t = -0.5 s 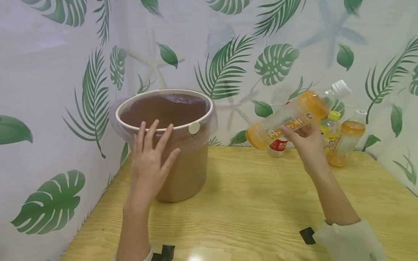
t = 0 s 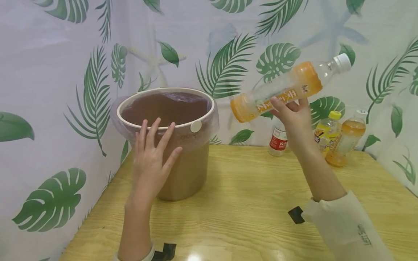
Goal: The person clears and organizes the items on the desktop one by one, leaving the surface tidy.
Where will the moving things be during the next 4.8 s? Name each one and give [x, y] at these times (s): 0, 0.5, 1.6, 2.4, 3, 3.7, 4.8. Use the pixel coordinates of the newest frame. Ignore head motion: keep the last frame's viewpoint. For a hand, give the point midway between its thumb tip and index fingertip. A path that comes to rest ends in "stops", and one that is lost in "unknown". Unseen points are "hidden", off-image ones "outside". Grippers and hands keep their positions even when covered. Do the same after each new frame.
orange-labeled bottle with white cap: [285, 90] [253, 76] [212, 91] hidden hidden hidden hidden
right hand: [279, 95] [252, 82] [223, 89] [221, 95] [247, 98] [313, 104] [328, 125]

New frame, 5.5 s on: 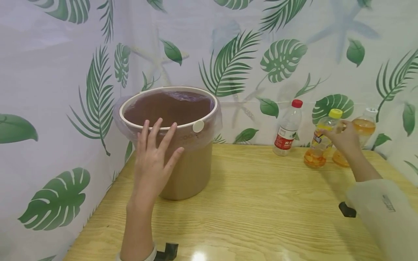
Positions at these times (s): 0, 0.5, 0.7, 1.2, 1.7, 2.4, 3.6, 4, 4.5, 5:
yellow iced tea bottle with yellow cap: [323, 139] [325, 143] [324, 144] [317, 145] [310, 145] [299, 141] [289, 123] [287, 111] [281, 90] [255, 81]
right hand: [328, 125] [332, 128] [332, 129] [326, 132] [321, 132] [313, 127] [306, 113] [309, 103] [307, 85] [284, 79]

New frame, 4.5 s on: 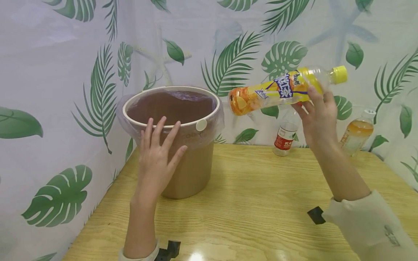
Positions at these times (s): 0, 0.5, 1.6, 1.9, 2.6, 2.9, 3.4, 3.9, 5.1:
yellow iced tea bottle with yellow cap: [285, 90] [260, 80] [203, 99] [200, 102] [195, 118] hidden hidden hidden hidden
right hand: [308, 86] [286, 79] [224, 91] [221, 94] [214, 102] [214, 102] [226, 100] [255, 101] [298, 117]

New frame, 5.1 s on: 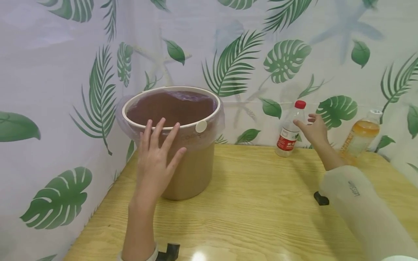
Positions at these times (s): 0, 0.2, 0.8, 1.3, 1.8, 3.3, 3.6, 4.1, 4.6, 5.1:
clear water bottle with red cap and label: [291, 129] [291, 129] [289, 129] [289, 130] [285, 134] [282, 133] [279, 130] [276, 125] [277, 119] [283, 108]
right hand: [301, 117] [300, 116] [296, 117] [295, 118] [292, 120] [291, 121] [290, 119] [288, 113] [292, 107] [304, 98]

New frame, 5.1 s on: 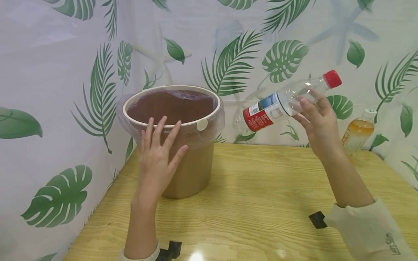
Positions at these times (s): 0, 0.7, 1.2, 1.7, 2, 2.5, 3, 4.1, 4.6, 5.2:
clear water bottle with red cap and label: [284, 104] [285, 90] [265, 88] [244, 88] [234, 89] [216, 96] [203, 102] [185, 121] stops
right hand: [302, 97] [306, 87] [288, 86] [267, 87] [259, 86] [241, 91] [222, 96] [218, 101] [239, 103] [298, 102]

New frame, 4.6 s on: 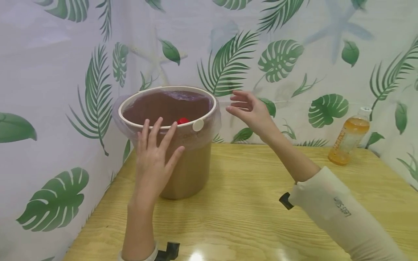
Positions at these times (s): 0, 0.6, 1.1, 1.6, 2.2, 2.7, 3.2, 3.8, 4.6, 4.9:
orange-labeled bottle with white cap: [349, 136] [349, 136] [349, 136] [349, 136] [352, 135] [351, 135] [347, 139] [343, 141] [327, 143] [319, 143]
right hand: [235, 103] [294, 101] [341, 106] [360, 121] [356, 124] [354, 123] [353, 126] [349, 128] [334, 129] [326, 129]

